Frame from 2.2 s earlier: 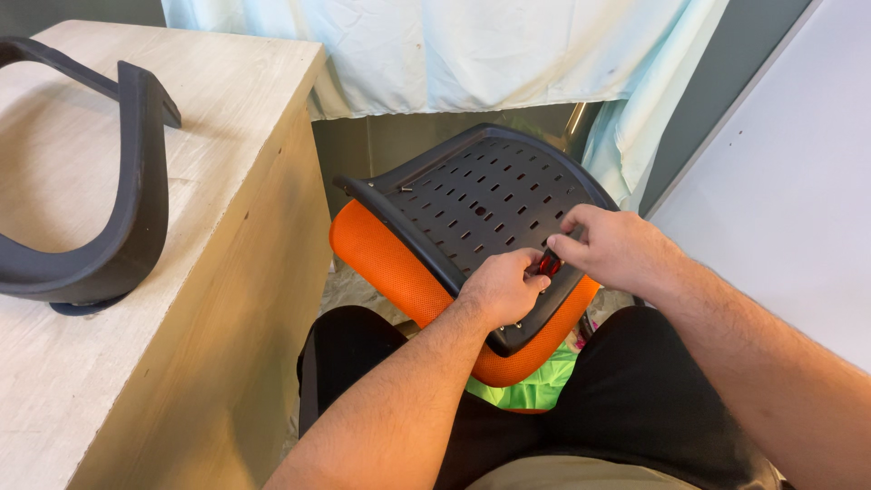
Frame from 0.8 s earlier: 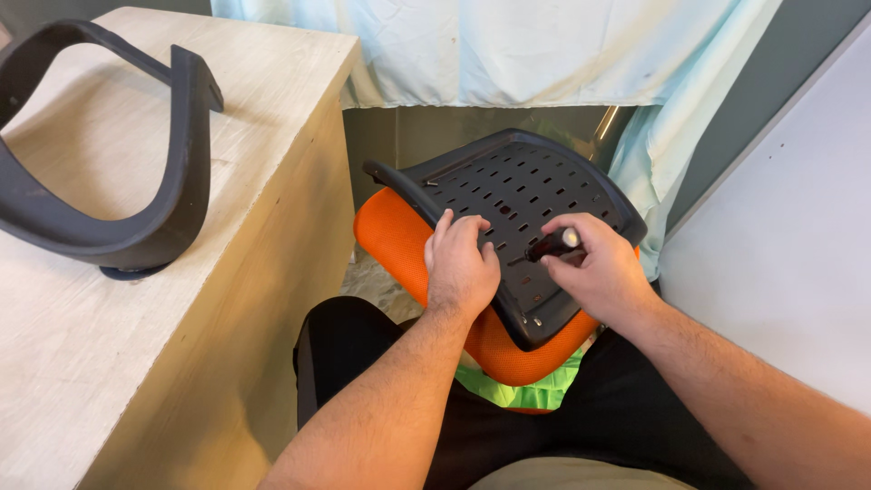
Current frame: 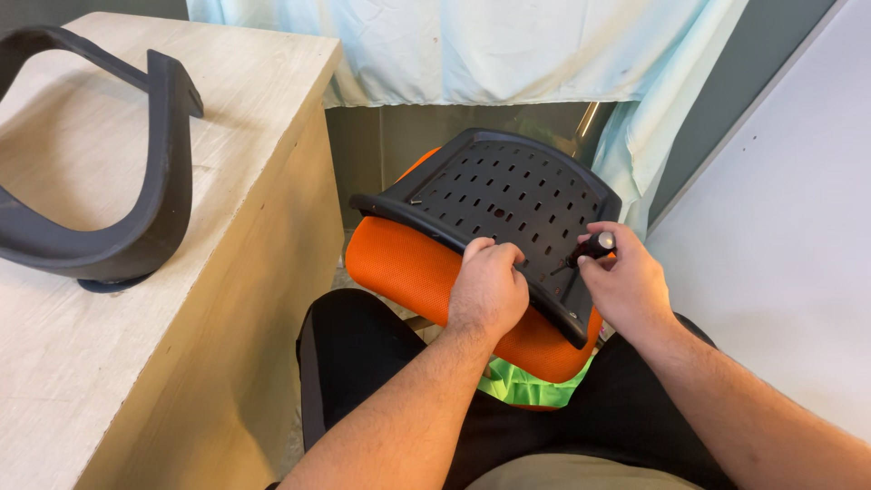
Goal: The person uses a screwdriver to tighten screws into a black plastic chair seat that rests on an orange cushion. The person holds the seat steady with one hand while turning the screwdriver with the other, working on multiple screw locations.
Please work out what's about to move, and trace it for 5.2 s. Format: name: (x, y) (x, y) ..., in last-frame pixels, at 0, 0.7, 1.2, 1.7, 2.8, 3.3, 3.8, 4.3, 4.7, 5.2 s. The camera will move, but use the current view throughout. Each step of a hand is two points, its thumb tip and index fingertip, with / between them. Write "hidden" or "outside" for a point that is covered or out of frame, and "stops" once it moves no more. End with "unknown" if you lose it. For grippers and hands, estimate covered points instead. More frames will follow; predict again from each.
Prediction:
red and black screwdriver: (585, 250) (517, 281) (554, 288) (538, 273) (573, 258) (578, 264) (583, 251) stops
orange mesh cushion: (470, 269) (482, 277) (487, 272) (493, 270) (485, 278) (502, 279) (498, 271) stops
left hand: (511, 273)/(517, 262) (475, 275)/(472, 226) (495, 282)/(492, 242) (511, 276)/(515, 248) (524, 283)/(511, 261) (533, 325)/(496, 305) (525, 339)/(508, 305) (550, 335)/(519, 311) (559, 334)/(524, 310) (567, 331)/(531, 304)
right hand: (584, 258)/(591, 232) (524, 298)/(504, 266) (560, 306)/(545, 279) (545, 287)/(527, 258) (573, 265)/(563, 242) (574, 271)/(572, 243) (584, 260)/(587, 237) (601, 237)/(605, 226) stops

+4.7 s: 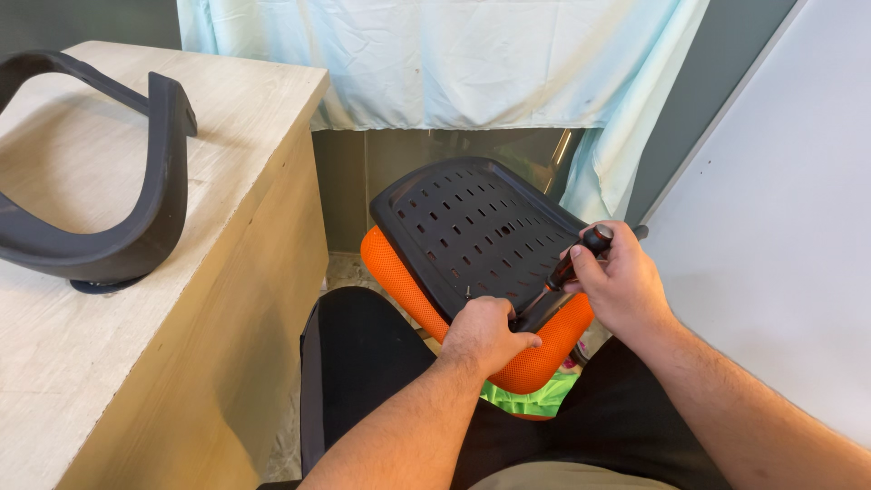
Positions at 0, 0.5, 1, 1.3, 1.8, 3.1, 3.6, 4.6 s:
left hand: (543, 345)/(510, 323) (551, 342)/(516, 317) (553, 345)/(521, 318) (551, 345)/(521, 316) (536, 310)/(525, 315) (531, 312)/(523, 318) (528, 314)/(520, 320) (543, 345)/(519, 313)
right hand: (579, 248)/(583, 239) (576, 246)/(582, 234) (579, 243)/(581, 235) (568, 253)/(565, 237) (587, 244)/(587, 225) (590, 252)/(581, 232) (587, 250)/(572, 226) (572, 243)/(570, 214)

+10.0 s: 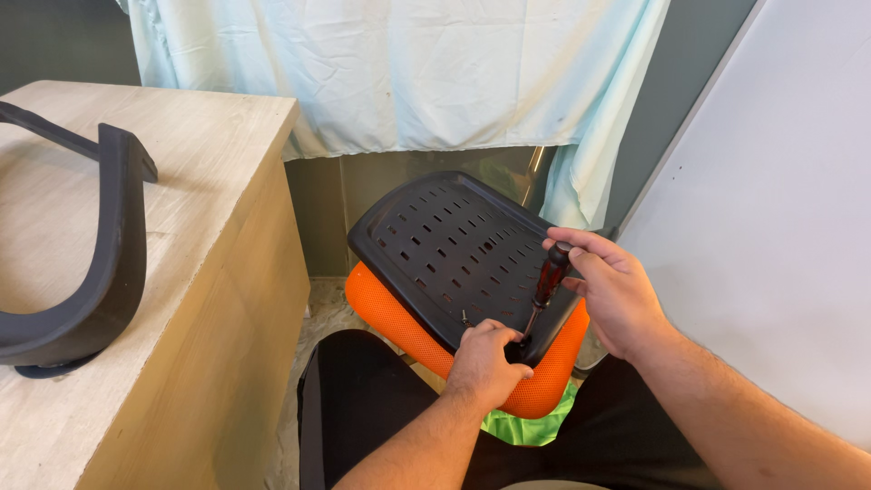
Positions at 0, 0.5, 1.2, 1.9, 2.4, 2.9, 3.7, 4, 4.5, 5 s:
left hand: (532, 376)/(517, 339) (544, 337)/(535, 312) (556, 289)/(557, 275) (556, 293)/(547, 284) (561, 300)/(548, 284) (557, 299)/(546, 285) (553, 291)/(550, 283) (555, 289)/(553, 282) (558, 299)/(553, 282) (538, 357)/(524, 334)

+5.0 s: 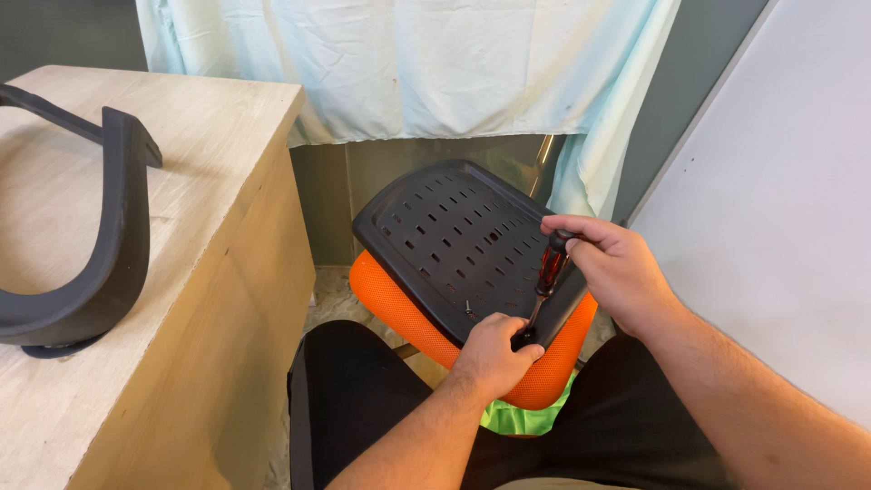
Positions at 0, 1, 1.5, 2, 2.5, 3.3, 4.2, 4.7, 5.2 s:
left hand: (541, 349)/(527, 326) (541, 360)/(520, 326) (540, 363)/(518, 324) (541, 365)/(521, 328) (532, 362)/(514, 325) (535, 367)/(513, 330) stops
right hand: (567, 241)/(545, 225) (579, 239)/(555, 220) (577, 241)/(560, 219) (587, 240)/(571, 215) (570, 248)/(564, 224) (577, 240)/(561, 212) (576, 242)/(559, 218) (563, 245)/(552, 227) (569, 242)/(549, 221)

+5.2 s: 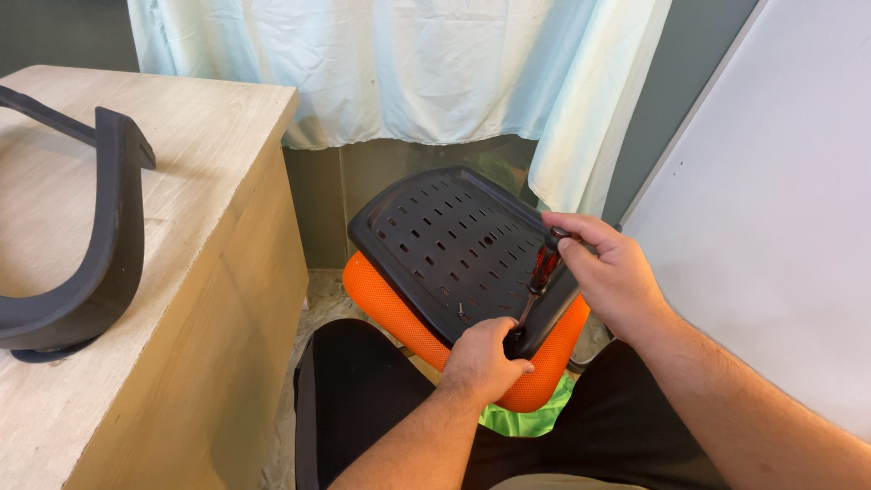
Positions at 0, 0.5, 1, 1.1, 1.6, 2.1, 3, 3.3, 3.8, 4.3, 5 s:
left hand: (533, 368)/(514, 325) (532, 371)/(510, 333) (535, 371)/(515, 330) (533, 372)/(511, 331) (516, 329)/(519, 324) stops

